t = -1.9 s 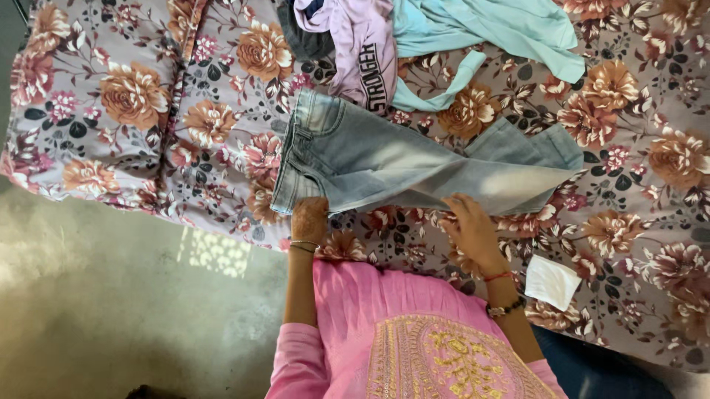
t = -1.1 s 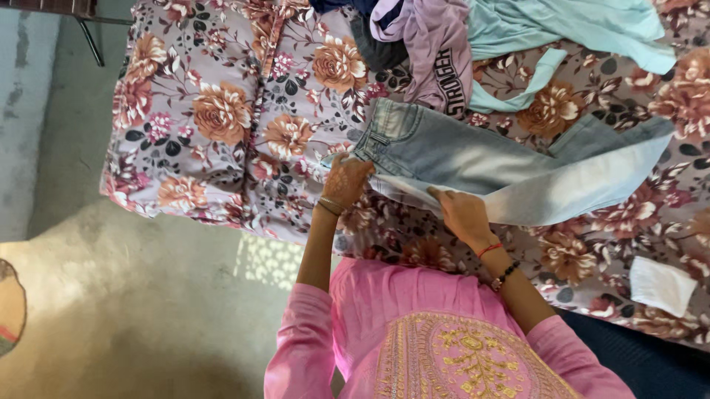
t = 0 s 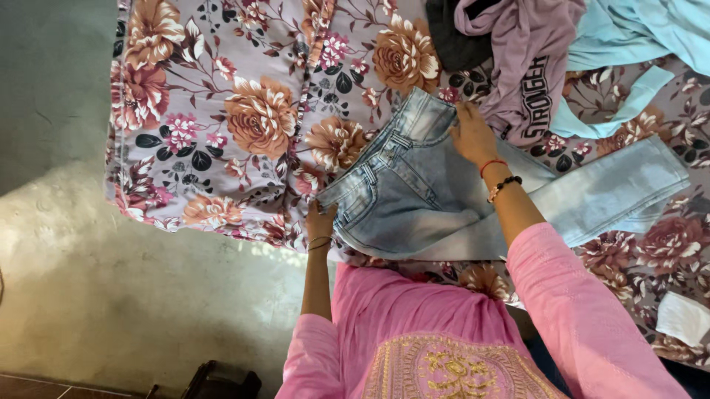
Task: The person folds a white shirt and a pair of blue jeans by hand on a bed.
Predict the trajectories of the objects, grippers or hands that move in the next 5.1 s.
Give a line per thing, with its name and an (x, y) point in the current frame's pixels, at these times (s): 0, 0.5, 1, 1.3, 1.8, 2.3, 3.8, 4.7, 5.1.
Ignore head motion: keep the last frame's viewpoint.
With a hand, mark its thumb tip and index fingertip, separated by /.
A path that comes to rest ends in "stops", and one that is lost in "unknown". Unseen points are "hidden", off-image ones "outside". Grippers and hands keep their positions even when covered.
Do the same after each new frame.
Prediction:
light blue jeans: (460, 194) (455, 191) (425, 168) (392, 159) (398, 155) (410, 153) (401, 161) (426, 130) (438, 120)
left hand: (334, 206)/(322, 202) (340, 205)/(327, 201) (277, 209)/(270, 208) (248, 199)/(220, 201) (401, 244)/(404, 216) (393, 260)/(398, 252) (500, 303)/(493, 283) (525, 173)/(520, 156) (514, 116)/(524, 95)
right hand: (451, 127)/(459, 102) (456, 132)/(463, 129) (409, 86)/(408, 77) (367, 135)/(350, 106) (455, 238)/(455, 236) (518, 267)/(519, 267) (594, 301)/(590, 301) (684, 175)/(701, 163) (690, 159)/outside

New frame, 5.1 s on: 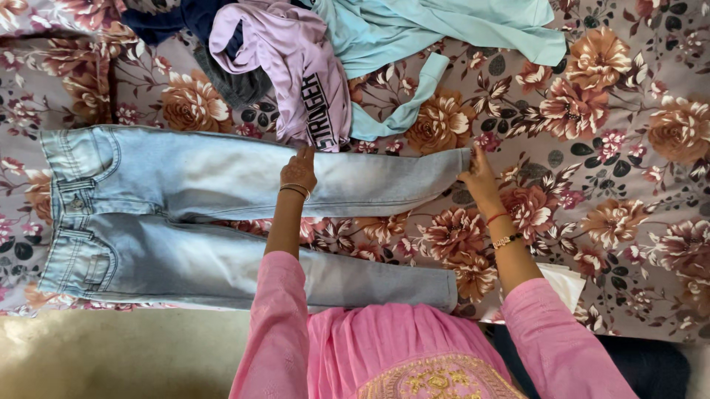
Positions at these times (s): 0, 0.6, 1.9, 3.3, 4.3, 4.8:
light blue jeans: (216, 199) (218, 188) (216, 201) (209, 193) (214, 182) (188, 192)
left hand: (308, 169)/(310, 147) (296, 138)/(296, 132) (346, 320)/(330, 291) (139, 280)/(115, 263) (73, 254)/(64, 234) (90, 271)/(79, 266)
right hand: (457, 173)/(475, 141) (470, 166)/(479, 162) (425, 304)/(429, 287) (213, 300)/(197, 275) (208, 281)/(211, 275) (124, 163)/(110, 145)

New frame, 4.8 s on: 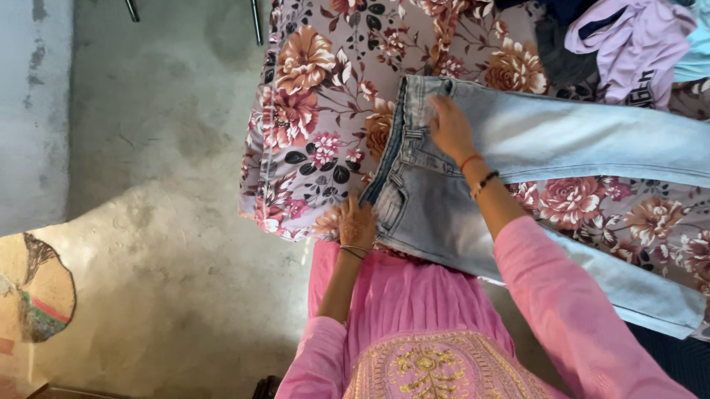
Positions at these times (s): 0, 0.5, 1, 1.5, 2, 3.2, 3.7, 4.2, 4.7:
light blue jeans: (510, 164) (510, 154) (475, 132) (472, 144) (493, 148) (487, 120) (495, 130) (484, 121) (476, 126)
left hand: (376, 216)/(368, 209) (388, 225)/(381, 219) (324, 199)/(315, 196) (328, 211)/(316, 210) (333, 216)/(316, 209) (443, 234)/(442, 228) (490, 271)/(484, 249) (508, 271)/(499, 241) (522, 271)/(515, 246)
right hand: (434, 119)/(431, 99) (430, 94)/(424, 76) (365, 92)/(356, 66) (412, 263)/(407, 237) (435, 258)/(432, 248) (551, 259)/(548, 250) (582, 279)/(580, 267) (635, 278)/(636, 271) (633, 277)/(630, 272)

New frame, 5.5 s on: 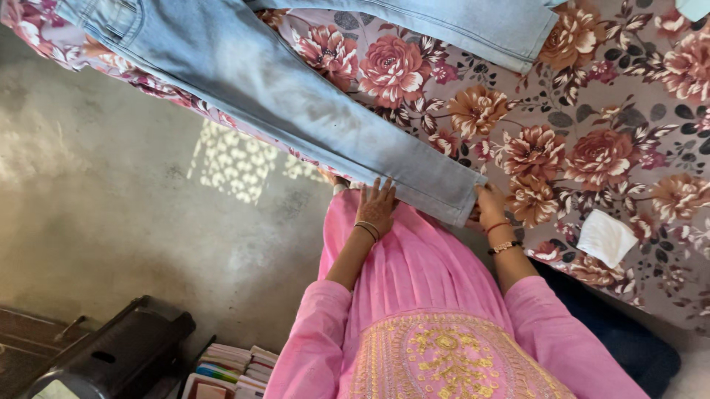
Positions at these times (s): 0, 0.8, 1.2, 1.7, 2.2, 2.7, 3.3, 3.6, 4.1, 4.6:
light blue jeans: (277, 72) (265, 60) (277, 51) outside outside (241, 2) (272, 4) (299, 18) outside outside
left hand: (395, 215)/(393, 183) (346, 180)/(339, 154) (300, 123)/(299, 94) (231, 56)/(230, 19) outside outside outside outside (350, 14)/outside (410, 4)/outside
right hand: (476, 182)/(476, 181) (404, 181)/(397, 158) (337, 143)/(326, 121) (304, 119)/(296, 100) outside outside outside outside outside (559, 3)/outside

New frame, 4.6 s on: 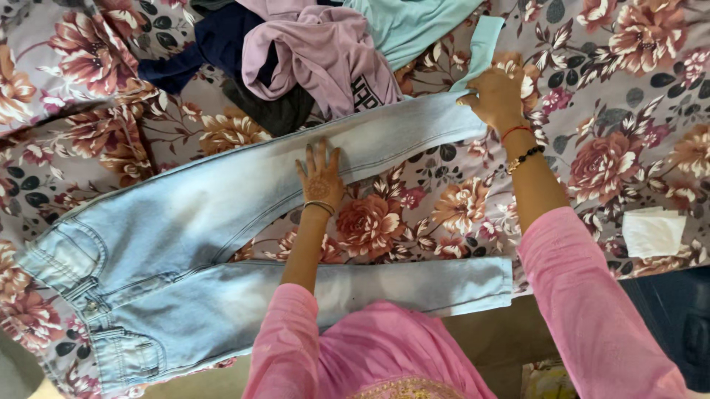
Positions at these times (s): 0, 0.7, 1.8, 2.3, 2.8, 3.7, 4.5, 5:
light blue jeans: (250, 216) (233, 253) (263, 235) (267, 227) (279, 215) (271, 228) (304, 282) (318, 288)
left hand: (337, 180)/(336, 149) (344, 230)/(329, 200) (172, 335)/(144, 328) (171, 323)/(167, 319) (167, 322)/(162, 320) (204, 277)/(211, 263) (200, 315)/(205, 308) (195, 318)/(185, 318)
right hand: (459, 103)/(468, 90) (419, 167)/(431, 137) (281, 341)/(267, 326) (281, 323)/(273, 313) (272, 322)/(270, 306) (211, 194)/(208, 181) (234, 332)/(223, 324) (268, 331)/(259, 319)

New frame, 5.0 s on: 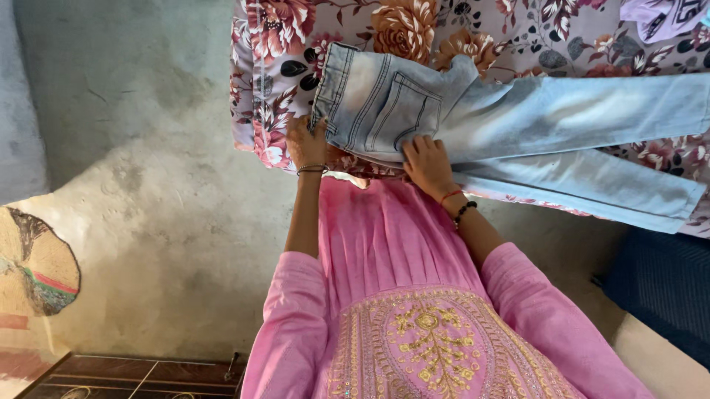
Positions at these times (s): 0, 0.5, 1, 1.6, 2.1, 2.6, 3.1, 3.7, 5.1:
light blue jeans: (494, 127) (505, 130) (510, 132) (507, 154) (507, 137) (486, 132) (493, 131) (503, 126) (493, 121)
left hand: (324, 122)/(310, 121) (395, 171)/(400, 146) (393, 167)/(412, 146) (399, 178)/(413, 148) (485, 176)/(483, 166) (515, 208)/(515, 183) (511, 199)/(510, 176) (529, 199)/(533, 177) (513, 188)/(515, 170)
right hand: (406, 161)/(405, 143) (452, 157)/(451, 154) (535, 155)/(532, 148) (501, 197)/(498, 185) (564, 173)/(574, 163) (626, 125)/(621, 127) (624, 192)/(626, 193) (657, 194)/(657, 195) (659, 180)/(649, 186)

